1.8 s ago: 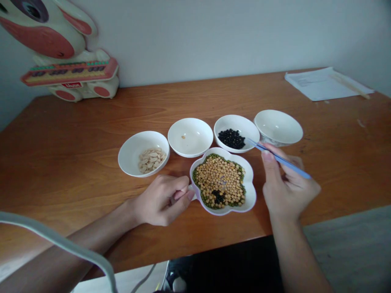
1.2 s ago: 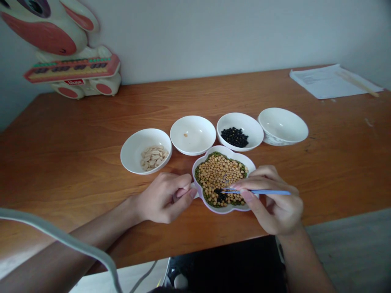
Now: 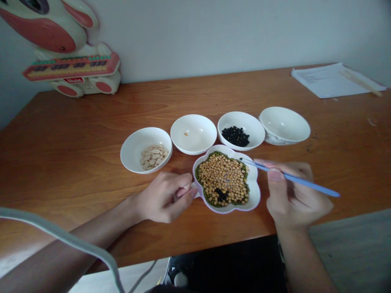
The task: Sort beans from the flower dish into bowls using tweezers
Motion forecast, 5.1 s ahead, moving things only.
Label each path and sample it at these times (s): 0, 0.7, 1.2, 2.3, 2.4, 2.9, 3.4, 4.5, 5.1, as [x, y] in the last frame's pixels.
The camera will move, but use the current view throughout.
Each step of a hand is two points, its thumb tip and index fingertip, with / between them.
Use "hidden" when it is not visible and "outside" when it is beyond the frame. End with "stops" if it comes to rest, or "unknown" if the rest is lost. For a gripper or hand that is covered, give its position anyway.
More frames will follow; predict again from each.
blue tweezers: [290, 177] [297, 164] [267, 188] [259, 189] [259, 189] [298, 181] [258, 185] [252, 185] [252, 187]
right hand: [265, 172]/[262, 161] [278, 161]/[272, 151] [251, 189]/[245, 188] [245, 187]/[240, 188] [245, 187]/[240, 188] [269, 174]/[261, 170] [245, 183]/[239, 179] [238, 184]/[232, 180] [239, 185]/[232, 181]

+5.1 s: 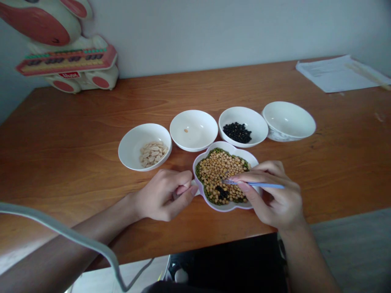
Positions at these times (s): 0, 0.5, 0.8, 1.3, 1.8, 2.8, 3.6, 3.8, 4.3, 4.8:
blue tweezers: [254, 184] [256, 179] [253, 178] [253, 178] [312, 155] [252, 189] [252, 189] [250, 189] [274, 183] [300, 163]
right hand: [240, 182]/[234, 178] [242, 176]/[236, 172] [240, 178]/[233, 172] [241, 176]/[234, 171] [287, 151]/[282, 139] [239, 186]/[232, 183] [239, 186]/[231, 182] [238, 186]/[230, 183] [253, 176]/[249, 167] [275, 160]/[275, 146]

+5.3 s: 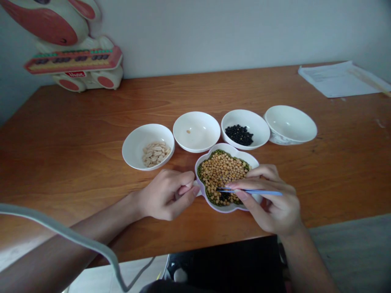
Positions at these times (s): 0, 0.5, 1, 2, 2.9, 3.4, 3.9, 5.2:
blue tweezers: [250, 191] [249, 192] [326, 180] [254, 192] [252, 193] [252, 192] [301, 158] [258, 189]
right hand: [237, 189]/[231, 185] [238, 189]/[231, 186] [298, 165]/[294, 155] [240, 190]/[233, 185] [239, 190]/[231, 185] [238, 189]/[231, 186] [280, 170]/[286, 150] [246, 188]/[240, 186]

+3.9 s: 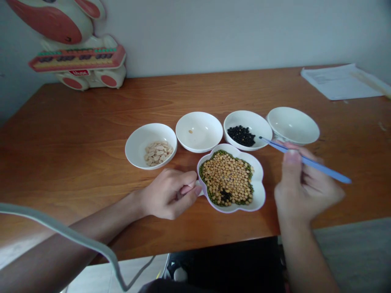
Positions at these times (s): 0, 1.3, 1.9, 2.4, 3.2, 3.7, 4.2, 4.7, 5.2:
blue tweezers: [304, 160] [260, 190] [263, 195] [259, 199] [303, 189] [321, 153] [297, 185] [296, 186] [303, 187]
right hand: [282, 172]/[289, 152] [248, 189]/[243, 187] [247, 192]/[241, 190] [244, 198]/[238, 196] [277, 180]/[271, 173] [295, 149]/[293, 138] [275, 183]/[271, 175] [271, 179]/[269, 171] [272, 181]/[275, 172]

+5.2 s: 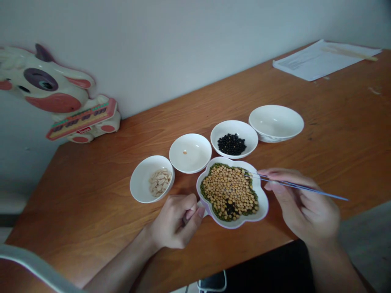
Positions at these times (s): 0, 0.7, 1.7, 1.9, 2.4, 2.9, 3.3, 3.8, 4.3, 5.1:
blue tweezers: [296, 186] [266, 199] [261, 201] [258, 202] [260, 202] [258, 203] [261, 202] [304, 163] [282, 190] [254, 199]
right hand: [269, 185]/[265, 177] [254, 204]/[249, 200] [250, 206]/[242, 200] [250, 205]/[241, 200] [250, 204]/[242, 202] [248, 204]/[241, 201] [251, 204]/[243, 202] [269, 166]/[266, 158] [259, 191]/[254, 183] [245, 200]/[237, 197]

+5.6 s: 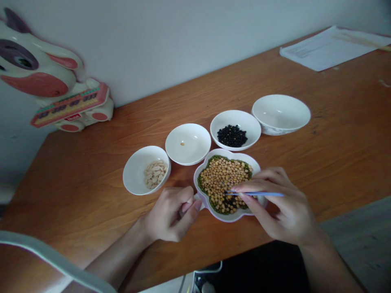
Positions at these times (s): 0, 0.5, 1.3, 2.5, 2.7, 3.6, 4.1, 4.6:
blue tweezers: [254, 194] [262, 194] [288, 183] [298, 181] [308, 153] [253, 194] stops
right hand: [245, 194]/[237, 190] [249, 193]/[242, 189] [264, 185]/[261, 177] [268, 179]/[268, 170] [269, 155]/[269, 140] [244, 195]/[235, 193] stops

